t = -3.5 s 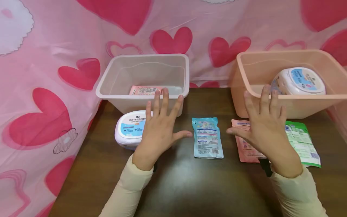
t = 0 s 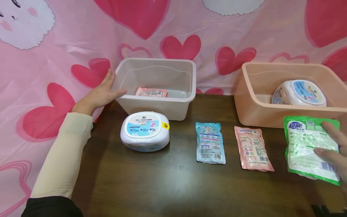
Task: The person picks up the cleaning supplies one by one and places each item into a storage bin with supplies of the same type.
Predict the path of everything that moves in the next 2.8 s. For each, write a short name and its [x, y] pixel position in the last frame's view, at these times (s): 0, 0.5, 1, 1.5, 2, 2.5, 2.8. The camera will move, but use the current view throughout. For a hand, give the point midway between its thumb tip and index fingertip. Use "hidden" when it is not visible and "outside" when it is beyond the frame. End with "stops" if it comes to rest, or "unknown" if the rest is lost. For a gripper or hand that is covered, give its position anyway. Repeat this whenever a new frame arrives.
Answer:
green and white detergent pouch: [312, 149] [309, 137] [280, 118] [246, 99] [226, 82] [200, 73] [180, 74]
right hand: [325, 134] [318, 119] [295, 100] [267, 83] [240, 69] [209, 61] [189, 64]

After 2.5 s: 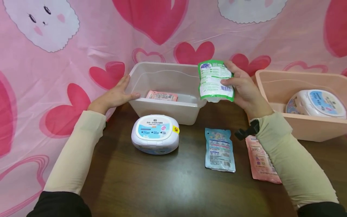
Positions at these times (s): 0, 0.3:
green and white detergent pouch: [216, 81] [194, 80]
right hand: [223, 68] [202, 69]

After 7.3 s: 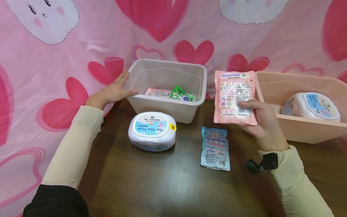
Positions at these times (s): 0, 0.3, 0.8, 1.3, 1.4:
pink detergent pouch: hidden [225, 84] [204, 80] [196, 78] [194, 79]

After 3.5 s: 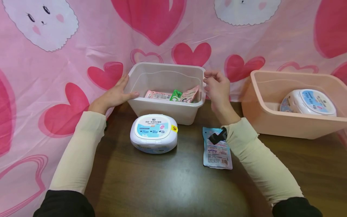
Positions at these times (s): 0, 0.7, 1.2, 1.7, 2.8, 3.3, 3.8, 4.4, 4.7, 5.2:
blue detergent pouch: [217, 149] [218, 147] [218, 147] [220, 144] [227, 135] [231, 127] [234, 112] [225, 97] [216, 88] [201, 81]
right hand: [206, 75] [224, 132] [229, 134] [228, 131] [230, 132] [232, 120] [234, 106] [226, 88] [219, 78] [203, 71]

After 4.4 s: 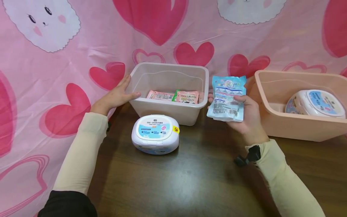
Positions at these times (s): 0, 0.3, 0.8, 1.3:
blue detergent pouch: [227, 99] [218, 89] [202, 82] [194, 82]
right hand: [229, 88] [222, 79] [205, 72] [195, 70]

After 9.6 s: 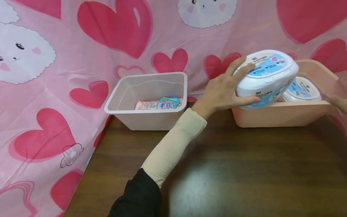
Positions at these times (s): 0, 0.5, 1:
left hand: [258, 81] [272, 71] [281, 80]

